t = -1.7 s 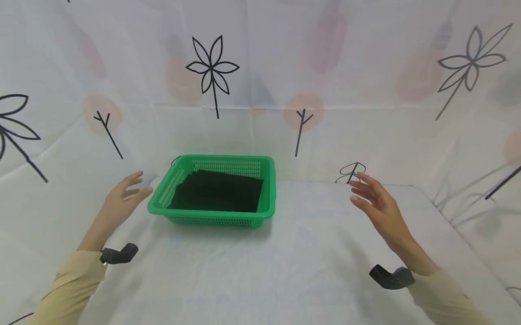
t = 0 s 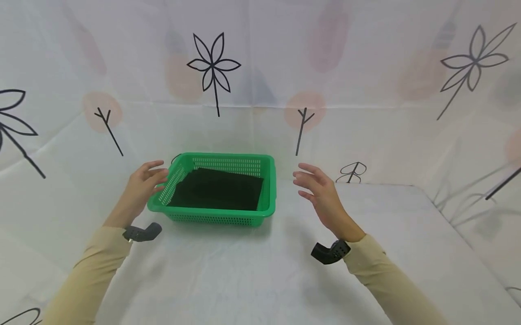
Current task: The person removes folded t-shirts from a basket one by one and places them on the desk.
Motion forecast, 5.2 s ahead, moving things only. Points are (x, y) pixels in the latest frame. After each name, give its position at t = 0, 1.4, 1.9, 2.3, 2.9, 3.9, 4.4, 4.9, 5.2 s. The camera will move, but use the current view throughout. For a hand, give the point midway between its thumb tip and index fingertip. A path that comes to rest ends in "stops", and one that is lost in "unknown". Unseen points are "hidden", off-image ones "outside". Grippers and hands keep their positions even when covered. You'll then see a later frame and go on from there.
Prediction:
left hand: (171, 166) (188, 172) (189, 172) (192, 172) (195, 175) (197, 181) stops
right hand: (307, 170) (261, 173) (255, 172) (252, 175) (253, 179) (251, 185) stops

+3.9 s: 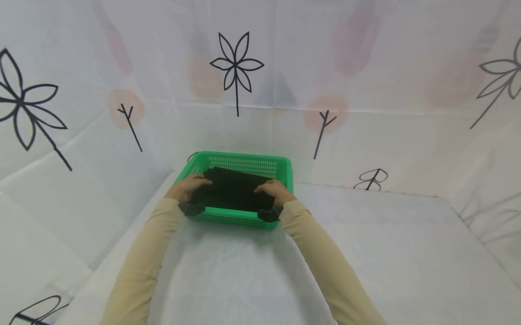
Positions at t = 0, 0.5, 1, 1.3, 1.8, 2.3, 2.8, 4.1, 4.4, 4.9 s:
left hand: (213, 180) (214, 180) (213, 178) (212, 178) (213, 179) (211, 177) (212, 177) (211, 170) (212, 172) (215, 181)
right hand: (268, 186) (268, 185) (266, 183) (265, 183) (263, 187) (267, 187) (268, 180) (270, 170) (271, 169) (270, 174)

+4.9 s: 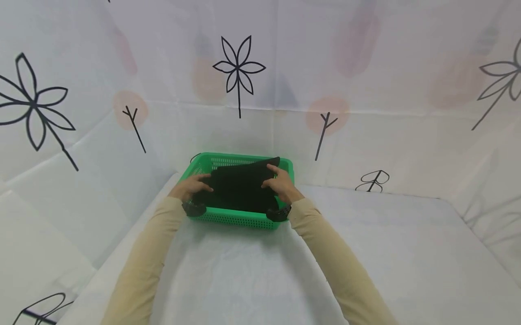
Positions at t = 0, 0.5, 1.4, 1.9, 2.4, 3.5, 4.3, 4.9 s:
black folded t-shirt: (239, 187) (237, 189) (240, 188) (240, 185) (241, 183) (243, 176) (250, 173) (259, 172)
left hand: (217, 183) (217, 187) (220, 182) (220, 178) (219, 176) (218, 164) (223, 159) (231, 157)

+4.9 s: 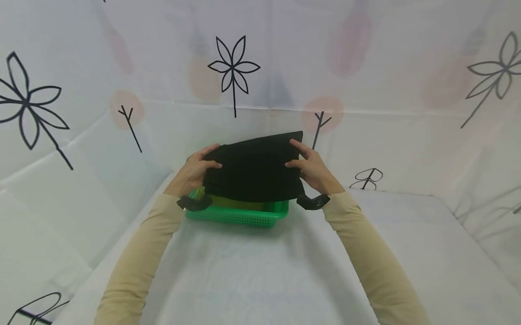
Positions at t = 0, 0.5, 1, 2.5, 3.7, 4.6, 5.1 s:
black folded t-shirt: (254, 170) (264, 168) (277, 167) (325, 178) (349, 187) (354, 198) (355, 201)
left hand: (226, 155) (236, 151) (247, 151) (294, 160) (318, 172) (327, 183) (327, 187)
right hand: (296, 153) (308, 151) (321, 149) (371, 162) (394, 173) (398, 183) (396, 187)

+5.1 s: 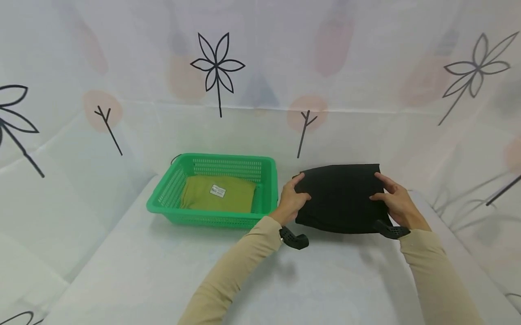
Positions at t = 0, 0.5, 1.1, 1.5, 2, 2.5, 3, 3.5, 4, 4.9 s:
black folded t-shirt: (341, 199) (339, 203) (338, 206) (338, 209) stops
left hand: (315, 185) (314, 189) (314, 194) (312, 197) (310, 201) (311, 206) (313, 211) (313, 210) (312, 210) (319, 214)
right hand: (380, 184) (378, 189) (378, 194) (378, 198) (377, 204) (376, 211) (378, 210) (379, 213) (381, 212) (371, 207)

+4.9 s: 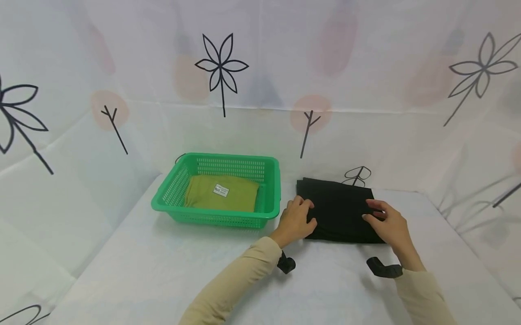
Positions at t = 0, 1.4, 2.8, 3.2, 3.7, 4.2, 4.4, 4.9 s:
left hand: (322, 214) (312, 214) (245, 183) (229, 175) (215, 161) (208, 156) stops
right hand: (374, 208) (344, 205) (290, 184) (275, 178) (269, 164) (265, 163) (262, 165) (258, 168)

